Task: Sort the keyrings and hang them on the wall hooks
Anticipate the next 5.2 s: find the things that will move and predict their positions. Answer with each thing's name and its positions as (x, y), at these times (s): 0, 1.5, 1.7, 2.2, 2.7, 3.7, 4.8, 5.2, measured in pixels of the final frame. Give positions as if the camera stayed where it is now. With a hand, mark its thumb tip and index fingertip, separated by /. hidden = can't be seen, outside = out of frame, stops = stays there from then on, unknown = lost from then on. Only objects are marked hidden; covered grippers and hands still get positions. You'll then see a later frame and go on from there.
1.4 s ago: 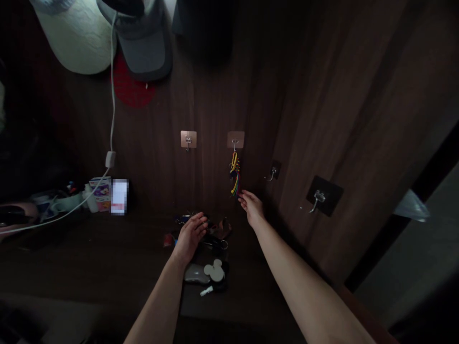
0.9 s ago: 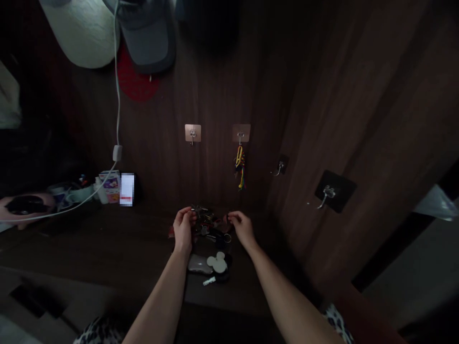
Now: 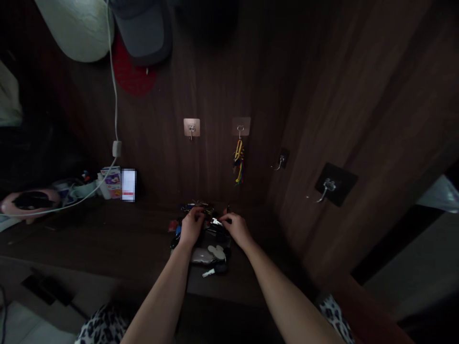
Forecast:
key on thin red cord: (213, 221) (210, 214) (211, 213) (218, 204) (239, 164) (241, 152) stops
left hand: (201, 217)/(203, 210) (205, 209)/(204, 203) (203, 207)/(201, 201) (202, 211)/(201, 209) (204, 213)/(205, 211) (204, 213)/(205, 212) (205, 214)/(207, 212) (220, 229)/(228, 225)
right hand: (223, 220)/(219, 221) (217, 215)/(218, 218) (218, 215)/(218, 216) (223, 208)/(224, 211) (242, 163)/(244, 166) (241, 157)/(243, 157) (236, 214)/(232, 213) (235, 220)/(227, 218)

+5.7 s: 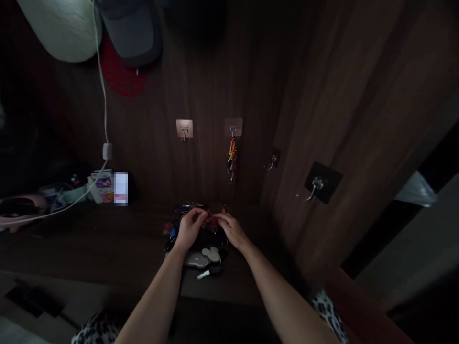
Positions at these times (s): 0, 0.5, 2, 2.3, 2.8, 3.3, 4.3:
silver key on red loop: (212, 219) (209, 220) (218, 211) (218, 209) (221, 197) (231, 161) (238, 167)
left hand: (207, 214)/(208, 217) (205, 212)/(206, 214) (215, 221)/(217, 220) stops
right hand: (219, 220)/(209, 218) (208, 222)/(206, 225) (233, 203)/(229, 203) (230, 199)/(226, 200) (225, 178)/(224, 182) (231, 143)/(230, 146) (237, 156)/(239, 156)

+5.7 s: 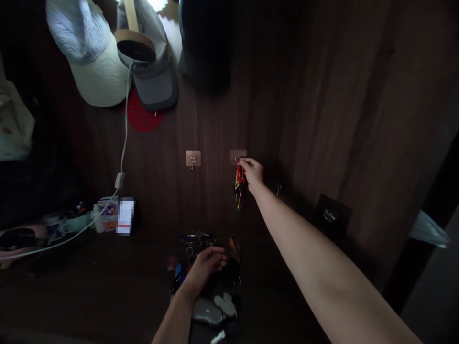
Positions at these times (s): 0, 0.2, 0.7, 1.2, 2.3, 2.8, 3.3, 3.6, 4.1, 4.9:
brown leather strap keychain: (235, 247) (235, 247) (235, 247) (235, 247) (235, 247) (238, 247) (231, 246) (229, 247) (225, 271) (233, 241)
left hand: (223, 255)/(224, 252) (223, 255)/(224, 252) (223, 255)/(224, 252) (223, 255)/(224, 252) (207, 248)/(211, 241) (211, 252)/(217, 243) (219, 253)/(221, 242) (217, 250)/(220, 248) (214, 249)/(220, 240) (224, 257)/(230, 251)
right hand: (241, 162)/(240, 161) (238, 163)/(238, 162) (242, 177)/(243, 173) (240, 212)/(241, 209) (244, 252)/(234, 248) (240, 246)/(236, 249) (238, 236)/(234, 243) (236, 240)/(232, 239) (221, 249)/(219, 256) (237, 235)/(237, 235)

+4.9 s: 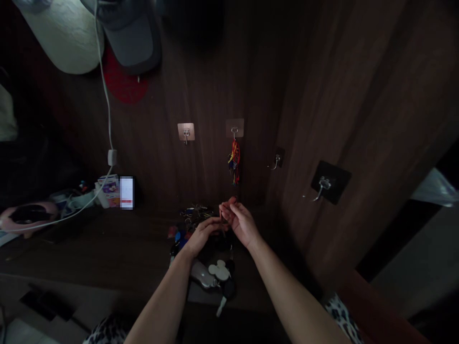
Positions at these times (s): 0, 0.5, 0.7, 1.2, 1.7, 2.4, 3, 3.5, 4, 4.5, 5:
brown leather strap keychain: (227, 211) (230, 210) (231, 210) (233, 209) (240, 194) (230, 156) (233, 158) stops
Mickey-shaped keychain with car key: (219, 271) (219, 271) (219, 271) (219, 271) (219, 271) (219, 271) (219, 271) (219, 271) (219, 271) (230, 283) (216, 259)
gray oblong key fob: (203, 274) (203, 274) (203, 274) (203, 274) (203, 274) (203, 274) (203, 274) (203, 274) (203, 274) (194, 270) (188, 247)
black key fob with ring: (225, 241) (225, 241) (225, 241) (225, 241) (225, 241) (225, 241) (225, 241) (225, 241) (225, 241) (225, 241) (221, 232)
left hand: (218, 225)/(225, 220) (220, 224)/(219, 216) (218, 222)/(217, 215) (217, 221)/(216, 215) (217, 222)/(217, 217) (217, 222)/(218, 217) (217, 222)/(218, 217) (218, 222)/(218, 218) (202, 213)/(202, 208) (244, 288)/(246, 266) (226, 261)/(231, 257)
right hand: (230, 205)/(231, 206) (240, 202)/(241, 206) (240, 202)/(241, 205) (243, 200)/(243, 203) (240, 187)/(240, 191) (231, 143)/(231, 149) (232, 147)/(232, 152) (236, 164)/(238, 165) (236, 211)/(235, 210) (233, 225)/(230, 226) (222, 221)/(216, 215)

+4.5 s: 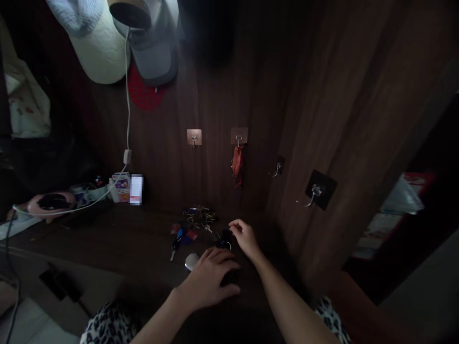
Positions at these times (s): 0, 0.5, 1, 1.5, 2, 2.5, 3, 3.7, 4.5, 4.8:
small dark keyring with keys: (214, 234) (218, 228) (222, 222) (241, 218) (224, 217) (214, 222) (221, 209) (239, 148) (240, 153) (240, 154)
Mickey-shaped keychain with car key: (224, 275) (214, 254) (212, 249) hidden hidden hidden hidden hidden hidden hidden
gray oblong key fob: (193, 262) (189, 241) (186, 237) (179, 238) (173, 243) stops
black key fob with ring: (226, 240) (221, 231) (219, 230) stops
left hand: (237, 282)/(241, 263) (223, 257)/(228, 254) (219, 251)/(223, 249) (212, 239)/(214, 239) (207, 230)/(211, 225) (212, 231)/(212, 229) (224, 205)/(220, 204) (238, 149)/(238, 146) (239, 159)/(241, 152) (236, 174)/(239, 161)
right hand: (232, 226)/(229, 226) (222, 222)/(217, 216) (226, 221)/(224, 220) (245, 214)/(248, 210) (229, 217)/(228, 214) (214, 224)/(213, 220) (241, 211)/(236, 212) (243, 213)/(241, 216) stops

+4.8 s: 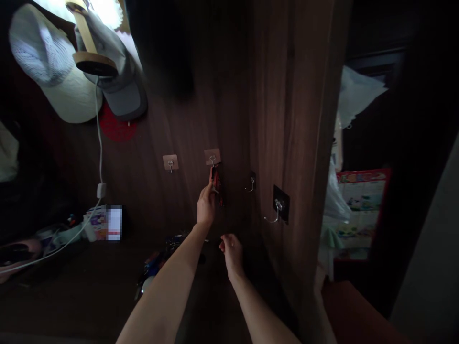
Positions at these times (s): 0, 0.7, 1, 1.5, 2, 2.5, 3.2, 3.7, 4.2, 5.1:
Mickey-shaped keychain with car key: hidden (180, 271) (180, 271) (180, 271) (180, 271) (180, 271) (179, 275) (161, 266) stops
black key fob with ring: (194, 259) (194, 259) (194, 259) (194, 260) (212, 261) (208, 257) (209, 259) (196, 261) (189, 261) (188, 258)
left hand: (213, 195)/(214, 182) (170, 246)/(175, 237) (168, 247)/(174, 241) (155, 252)/(159, 245) (168, 249)/(172, 244) (168, 250)/(172, 246) (180, 255)/(185, 254) (195, 259)/(197, 257) (192, 253)/(193, 256) (187, 249)/(189, 249)
right hand: (224, 235)/(222, 239) (221, 237)/(220, 240) (216, 240)/(214, 242) (201, 263)/(195, 257) (229, 253)/(221, 256) (220, 248)/(214, 245) (218, 239)/(219, 239) (200, 247)/(203, 243) (196, 252)/(195, 249) (199, 249)/(202, 249)

